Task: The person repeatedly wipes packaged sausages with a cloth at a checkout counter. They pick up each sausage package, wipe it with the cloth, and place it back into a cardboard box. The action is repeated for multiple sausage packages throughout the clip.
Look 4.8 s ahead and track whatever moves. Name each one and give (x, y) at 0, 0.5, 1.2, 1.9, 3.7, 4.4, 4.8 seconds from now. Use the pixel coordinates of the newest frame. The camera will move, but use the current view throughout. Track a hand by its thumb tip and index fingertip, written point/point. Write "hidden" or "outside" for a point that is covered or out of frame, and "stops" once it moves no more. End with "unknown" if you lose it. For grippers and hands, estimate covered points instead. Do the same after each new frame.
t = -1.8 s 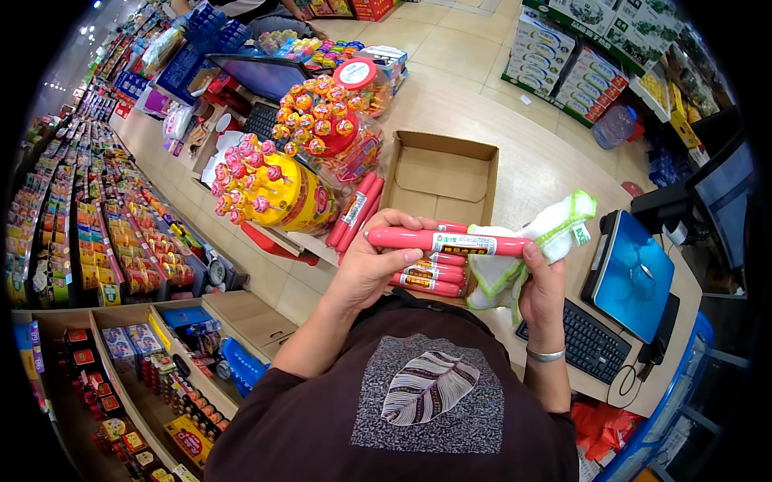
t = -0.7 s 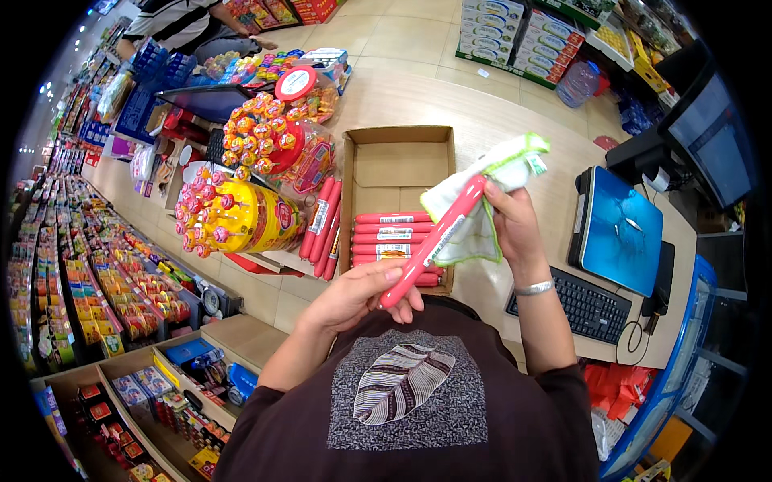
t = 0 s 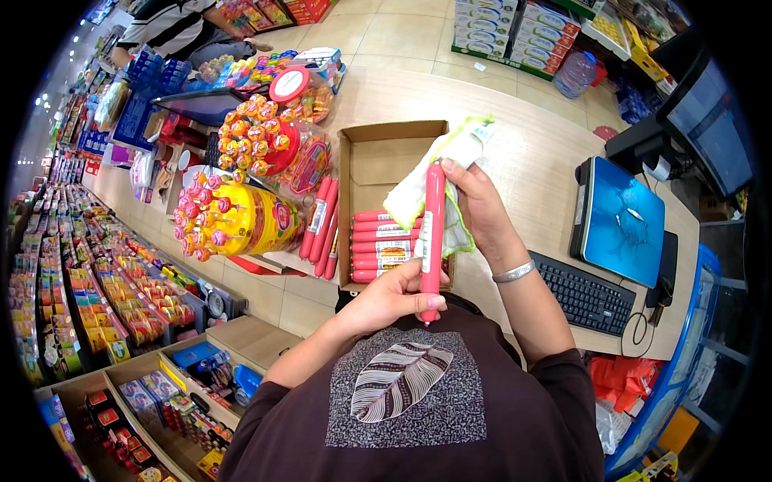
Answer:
white cloth with green trim: (442, 187) (440, 184) (484, 184) (479, 203) (523, 211) (455, 225) (494, 205)
pink packaged sausage: (432, 243) (427, 237) (398, 216) (331, 224) (337, 231) stops
pink packaged sausage: (386, 216) (386, 216) (386, 216) (386, 216) (427, 186) (489, 291) (493, 274)
left hand: (442, 297)/(445, 281) (439, 294)/(441, 269) (402, 270)/(401, 248) (333, 255)/(320, 241) (413, 208)/(407, 195) (423, 249)/(439, 275) (426, 265)/(442, 275)
right hand: (446, 160)/(437, 151) (447, 156)/(438, 147) (496, 152)/(503, 142) (473, 226)/(486, 202) (540, 206)/(527, 199) (460, 229)/(453, 202) (501, 197)/(488, 179)

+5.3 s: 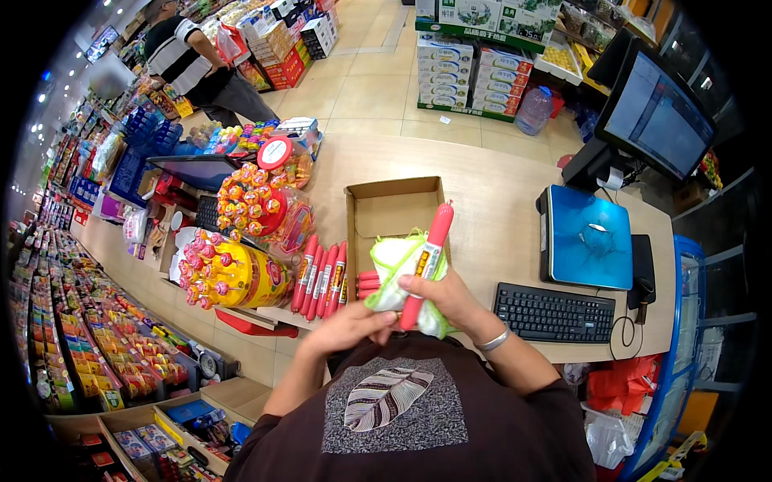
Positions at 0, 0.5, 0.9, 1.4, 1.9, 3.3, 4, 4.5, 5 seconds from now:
white cloth with green trim: (402, 277) (406, 317) (428, 288) (434, 283) (440, 284) (433, 286) (430, 280) (419, 279) (408, 290)
pink packaged sausage: (427, 265) (402, 279) (383, 284) (386, 286) (389, 282) (379, 270) (390, 268) stops
left hand: (383, 302)/(389, 316) (377, 242)/(394, 238) (338, 273)/(349, 254) (346, 280)/(350, 261) (354, 280)/(353, 260) (343, 272)/(343, 270) (343, 268)/(354, 285) (351, 275)/(364, 301) (357, 275)/(365, 276)
right hand: (401, 281)/(395, 268) (404, 311)/(392, 295) (424, 319)/(417, 282) (429, 312)/(424, 276) (439, 281)/(432, 262) (431, 282)/(435, 242) (435, 249)/(427, 244) (426, 253)/(418, 245) (419, 265)/(413, 256)

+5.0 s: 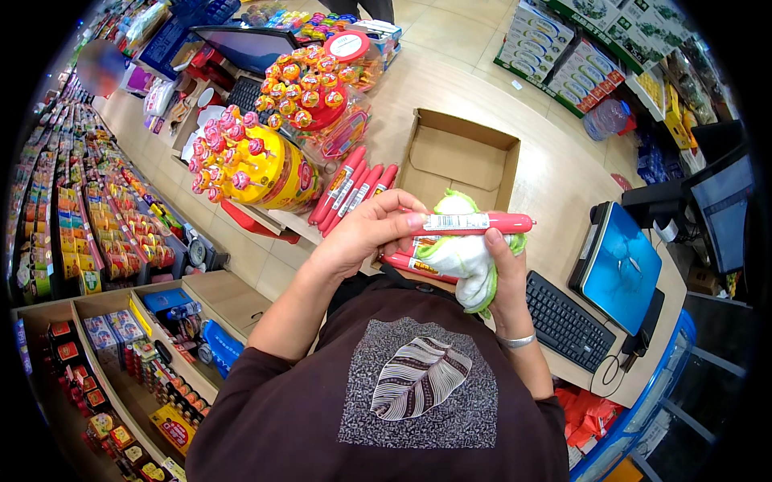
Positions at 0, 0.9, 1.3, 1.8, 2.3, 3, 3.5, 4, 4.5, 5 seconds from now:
white cloth with green trim: (466, 251) (463, 258) (463, 257) (462, 259) (474, 255) (474, 257) (472, 254) (475, 252) (483, 244) (489, 247)
pink packaged sausage: (458, 223) (452, 232) (454, 228) (453, 232) (452, 227) (440, 220) (440, 221) (441, 223) (342, 187) (338, 185)
left hand: (419, 214)/(424, 217) (419, 238)/(417, 221) (423, 243)/(421, 217) (420, 248)/(418, 216) (412, 248)/(417, 217) (391, 226)/(401, 207) (383, 213)/(392, 216) (379, 203)/(388, 237) (315, 206)/(329, 223) (343, 225)/(330, 222)
right hand: (491, 229)/(482, 214) (484, 244)/(480, 221) (486, 241)/(479, 217) (482, 247)/(475, 216) (498, 237)/(485, 214) (498, 236)/(486, 215) (491, 236)/(485, 217) (491, 236)/(483, 218) (499, 225)/(494, 212) (509, 228)/(504, 214)

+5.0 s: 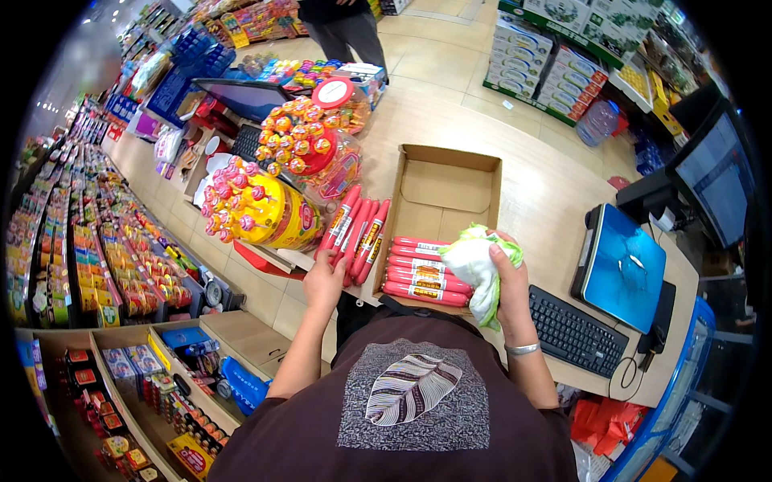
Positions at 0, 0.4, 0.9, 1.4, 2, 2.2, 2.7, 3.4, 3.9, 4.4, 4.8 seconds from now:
white cloth with green trim: (479, 265) (486, 258) (475, 268) (461, 245) (516, 234) (472, 243) (497, 234) (448, 251) (427, 303) (439, 291) (443, 296)
pink packaged sausage: hidden hidden hidden (460, 229) (471, 283) (465, 267) (487, 258) (472, 239) (431, 271) (403, 248) (404, 269)
left hand: (346, 259)/(335, 257) (417, 245)/(420, 234) (423, 241)/(420, 232) (442, 253)/(443, 251) (449, 272)/(464, 302) (439, 267)/(456, 295) (435, 276)/(447, 305) (430, 272)/(435, 291) (424, 243)/(442, 240) (408, 253)/(414, 237) (420, 282)/(422, 266)
right hand: (495, 245)/(490, 232) (504, 244)/(503, 230) (484, 255)/(488, 236) (453, 251)/(466, 224) (523, 226)/(514, 213) (480, 243)/(474, 227) (518, 223)/(502, 216) (451, 253)/(447, 240) (423, 302)/(410, 280) (425, 299)/(421, 264) (425, 304)/(421, 271)

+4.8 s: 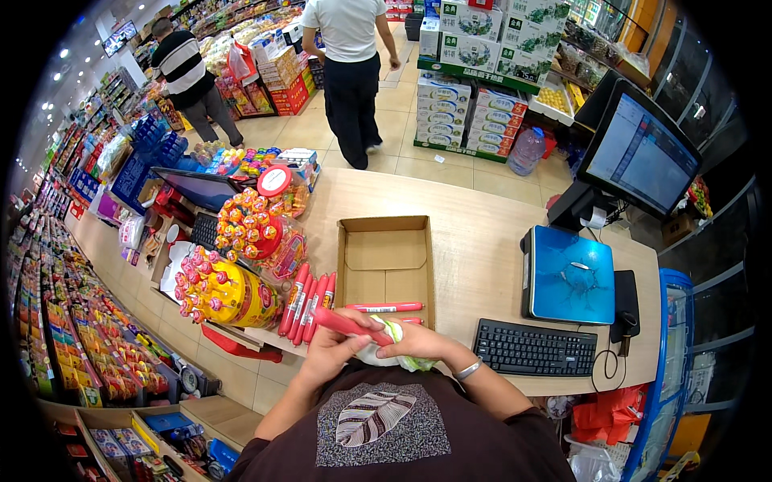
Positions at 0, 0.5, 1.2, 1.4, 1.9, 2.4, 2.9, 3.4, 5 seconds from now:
white cloth with green trim: (393, 346) (372, 307) (392, 297) (379, 315) (403, 309) (386, 322) (404, 304) (397, 323) (442, 319)
pink packaged sausage: (352, 328) (367, 347) (370, 343) (366, 341) (367, 326) (365, 328) (375, 326) (370, 335) hidden
pink packaged sausage: (384, 307) (384, 307) (384, 307) (384, 307) (384, 307) (384, 307) (384, 307) (384, 307) (368, 288)
left hand: (365, 335)/(365, 322) (359, 306)/(379, 306) (366, 311)/(383, 319) (360, 308)/(378, 312) (359, 303)/(376, 302) (360, 305)/(377, 303) (374, 304)/(388, 298) (371, 316)/(382, 310) (371, 298)/(368, 292)
right hand: (378, 355)/(370, 328) (383, 326)/(384, 303) (385, 319)/(392, 303) (377, 333)/(382, 316) (400, 322)/(408, 305) (376, 336)/(385, 318) (393, 310)/(404, 296) (388, 323)/(398, 309) (448, 296)/(439, 290)

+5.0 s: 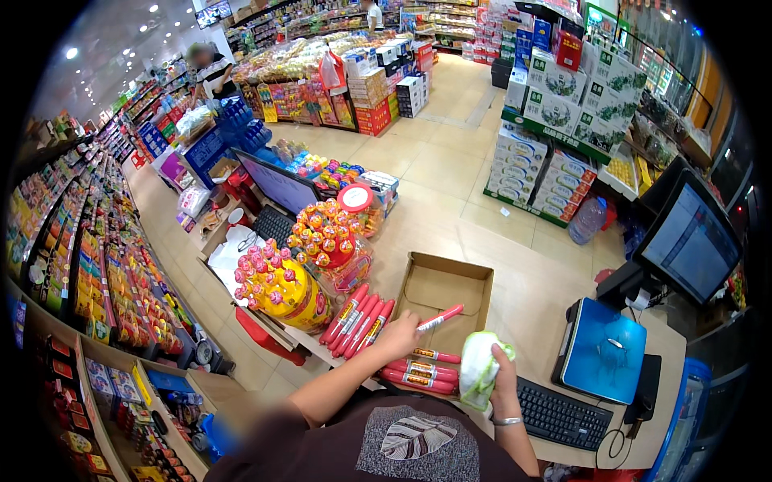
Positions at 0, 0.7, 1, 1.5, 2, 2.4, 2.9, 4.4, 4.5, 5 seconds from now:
white cloth with green trim: (481, 366) (466, 329) (505, 320) (456, 331) (530, 317) (435, 326) (428, 368) (435, 322) (448, 305) (422, 371)
pink packaged sausage: (432, 322) (465, 347) (451, 356) (467, 345) (460, 341) (461, 330) (444, 343) (413, 337) (417, 338) (401, 324)
left hand: (421, 331)/(418, 325) (441, 364)/(446, 364) (428, 360)/(442, 380) (432, 364)/(441, 368) (425, 357)/(439, 374) (438, 371)/(430, 364) (450, 324)/(458, 319) (405, 305)/(426, 305) (412, 307)/(431, 305) (392, 295)/(410, 296)
right hand: (493, 347)/(486, 339) (482, 323)/(479, 310) (529, 313)/(510, 301) (475, 326)/(469, 316) (556, 298)/(544, 290) (438, 342)/(447, 321) (427, 357)/(422, 345) (427, 332)/(440, 317) (441, 308)/(454, 294) (420, 376)/(430, 366)

